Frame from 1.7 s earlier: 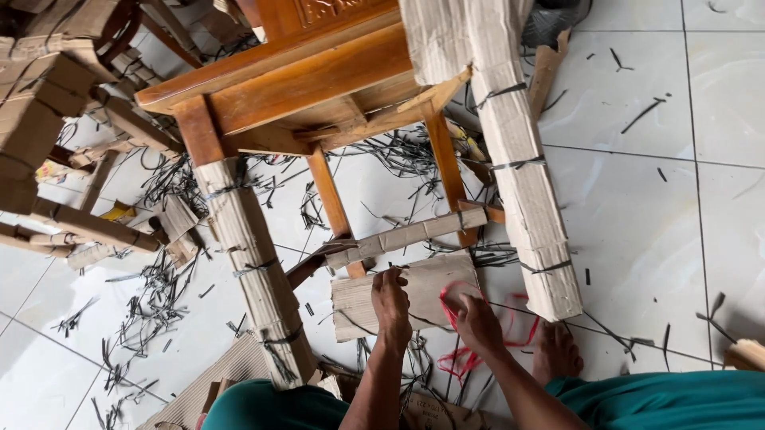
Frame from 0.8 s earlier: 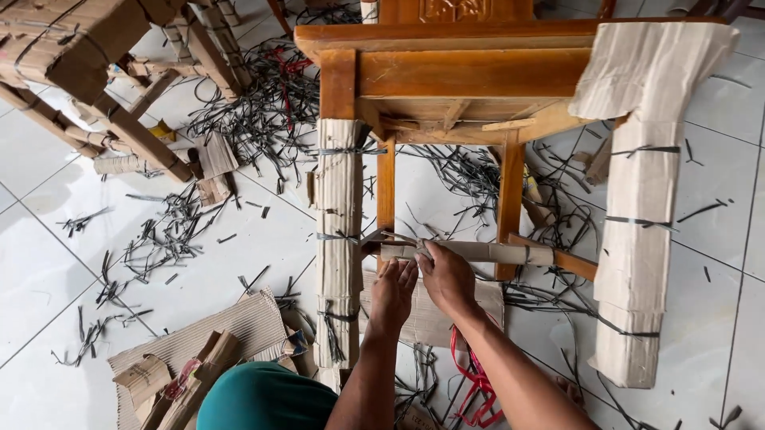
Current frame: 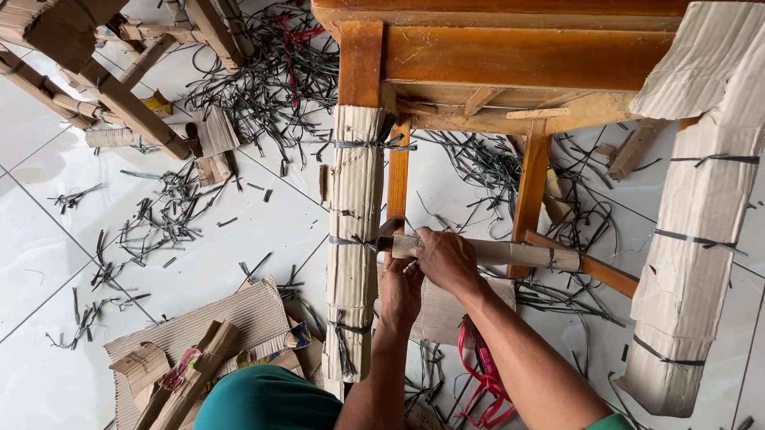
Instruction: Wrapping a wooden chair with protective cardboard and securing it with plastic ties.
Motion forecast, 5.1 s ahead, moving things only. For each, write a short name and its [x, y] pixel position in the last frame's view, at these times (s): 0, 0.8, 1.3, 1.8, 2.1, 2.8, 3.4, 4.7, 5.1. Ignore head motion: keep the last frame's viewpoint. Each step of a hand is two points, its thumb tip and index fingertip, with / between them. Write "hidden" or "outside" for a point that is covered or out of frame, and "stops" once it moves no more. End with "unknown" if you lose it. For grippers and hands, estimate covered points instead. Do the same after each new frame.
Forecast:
left hand: [411, 257]/[402, 236] [416, 253]/[404, 244] [413, 258]/[401, 247] [414, 256]/[401, 243] [414, 261]/[403, 245] [416, 267]/[403, 247] [416, 265]/[402, 259] [414, 262]/[418, 266] [404, 262]/[407, 268]
right hand: [417, 254]/[419, 245] [422, 242]/[422, 245] [431, 234]/[425, 223] [417, 240]/[418, 223] [423, 238]/[424, 241] [421, 241]/[422, 247] [423, 241]/[423, 246] [428, 271]/[427, 260] [426, 283]/[412, 264]

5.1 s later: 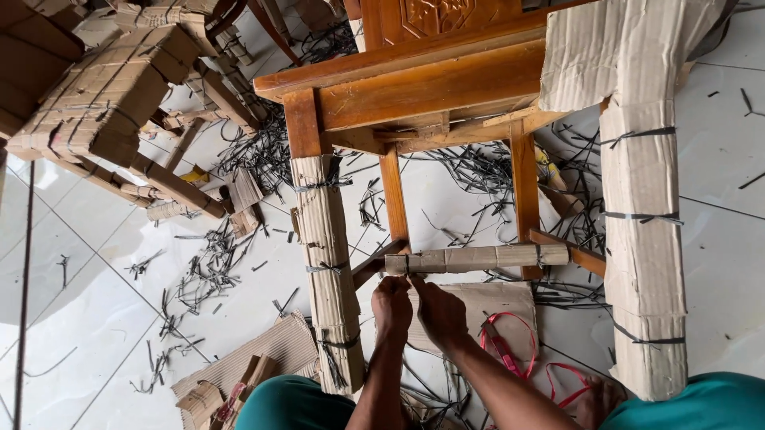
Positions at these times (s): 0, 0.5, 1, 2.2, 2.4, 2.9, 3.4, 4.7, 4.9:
left hand: [402, 278]/[407, 283] [412, 276]/[417, 280] [410, 287]/[413, 296] [413, 286]/[412, 299] [416, 289]/[416, 299] [405, 290]/[406, 289] [404, 289]/[405, 287] [407, 279]/[405, 281] [400, 276]/[404, 282]
right hand: [425, 296]/[411, 279] [418, 308]/[410, 304] [409, 284]/[406, 292] [423, 294]/[423, 298] [423, 288]/[421, 292] [412, 285]/[405, 278] [406, 274]/[405, 278] [409, 277]/[413, 280] [417, 280]/[416, 288]

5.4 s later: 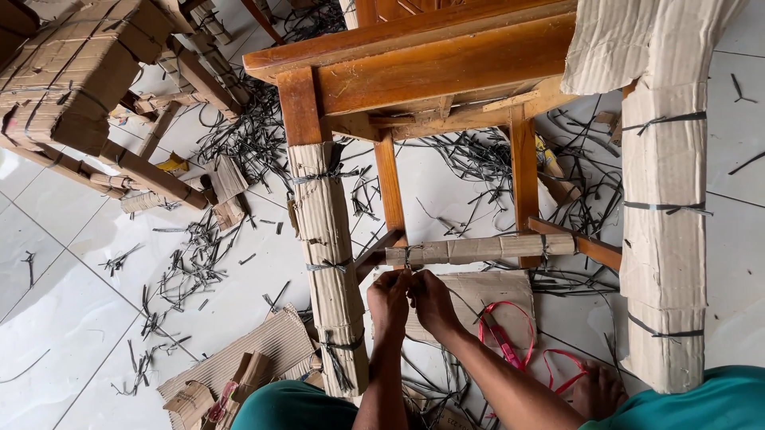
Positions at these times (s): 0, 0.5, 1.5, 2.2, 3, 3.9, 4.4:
pink cutter with red ribbon: [504, 345] [504, 345] [504, 345] [509, 353] [512, 360] [489, 323] [451, 293]
black plastic tie: [408, 262] [409, 263] [409, 262] [406, 278] [425, 281] [405, 272] [405, 265]
left hand: [412, 270]/[412, 275] [410, 271]/[410, 275] [407, 271]/[390, 271] [403, 282]/[392, 282] [411, 258]/[425, 270] [407, 279]/[409, 284] [407, 281]/[410, 285]
right hand: [412, 276]/[409, 286] [411, 269]/[409, 272] [408, 277]/[409, 278] [414, 266]/[408, 260] [480, 334]/[481, 336] [486, 331]/[484, 330] [447, 297]/[445, 288]

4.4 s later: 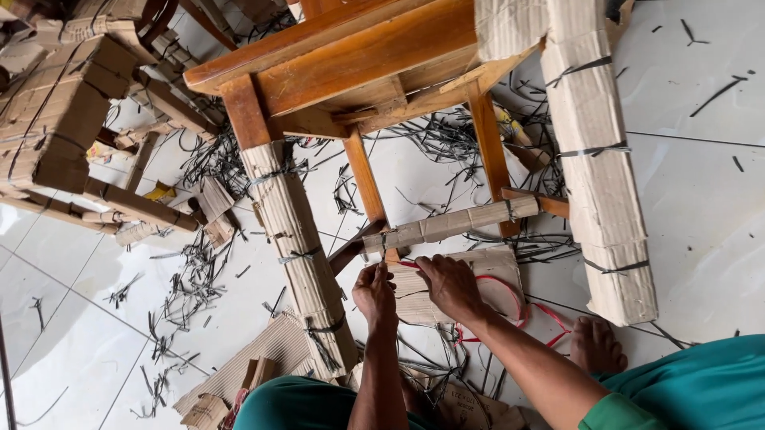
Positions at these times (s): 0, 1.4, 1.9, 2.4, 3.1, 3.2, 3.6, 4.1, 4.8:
pink cutter with red ribbon: [421, 268] [476, 336] [485, 325] stops
black plastic tie offcut: hidden [458, 277] [596, 218] outside [704, 21] outside outside outside outside
left hand: [381, 264]/[385, 268] [474, 271]/[478, 274] unknown
right hand: [420, 273]/[418, 265] [448, 297]/[434, 287] [594, 305]/[554, 308] [706, 122]/[662, 125] [639, 46]/[603, 90] [639, 28]/[601, 76] [631, 18]/[604, 67] [634, 4]/[606, 64] outside/[605, 50]

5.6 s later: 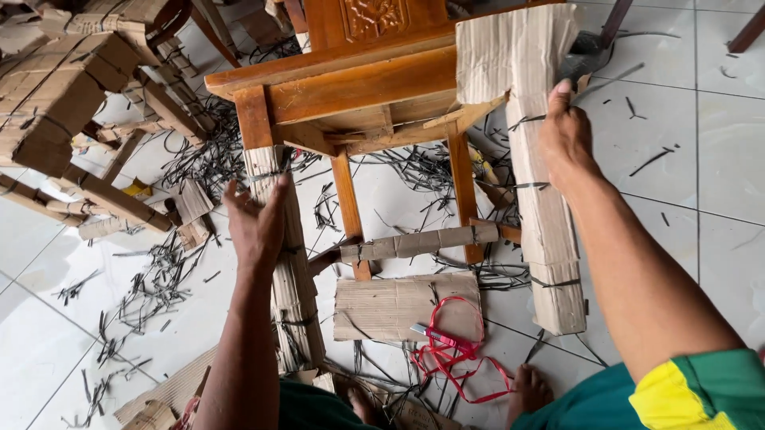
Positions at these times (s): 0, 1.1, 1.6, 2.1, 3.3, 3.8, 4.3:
carved wooden chair, partly wrapped in cardboard: [382, 110] [377, 115] [383, 134] [390, 164] [354, 177] [352, 174] [349, 171]
black plastic tie offcut: [607, 81] [598, 83] [586, 207] [577, 303] hidden hidden [571, 94]
left hand: [287, 171]/[236, 184] [297, 218]/[282, 233] [311, 250]/[291, 260] [295, 280]/[276, 285] [325, 335]/[317, 341] unknown
right hand: [564, 81]/[541, 123] [563, 82]/[544, 123] [565, 157]/[555, 159] [545, 249]/[527, 255] [535, 365]/[536, 357] [501, 268]/[473, 264] [532, 111]/[509, 128]

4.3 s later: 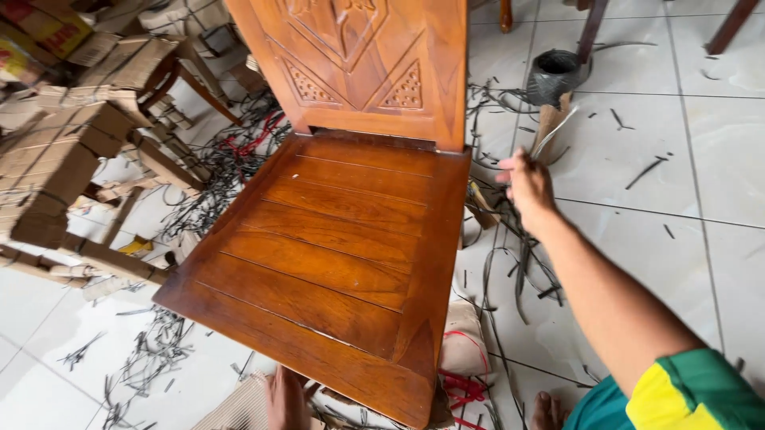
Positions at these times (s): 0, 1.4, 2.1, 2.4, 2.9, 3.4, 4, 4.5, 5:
carved wooden chair, partly wrapped in cardboard: [341, 221] [324, 227] [349, 226] [377, 223] [361, 222] [360, 207] [353, 193] [356, 180] [346, 182]
left hand: [336, 365]/[357, 367] [233, 410]/[278, 385] [214, 381]/[267, 341] [196, 352]/[250, 313] [151, 318]/[203, 279] [208, 306]/[235, 287] [219, 302]/[242, 289] [226, 289]/[256, 297] [221, 278]/[251, 302]
right hand: [516, 151]/[495, 168] [459, 180]/[451, 193] [488, 205]/[475, 208] [528, 190]/[507, 190] [526, 167]/[513, 178] [508, 210]/[501, 232] [504, 205]/[501, 219] [513, 212]/[473, 236] [489, 218]/[481, 237]

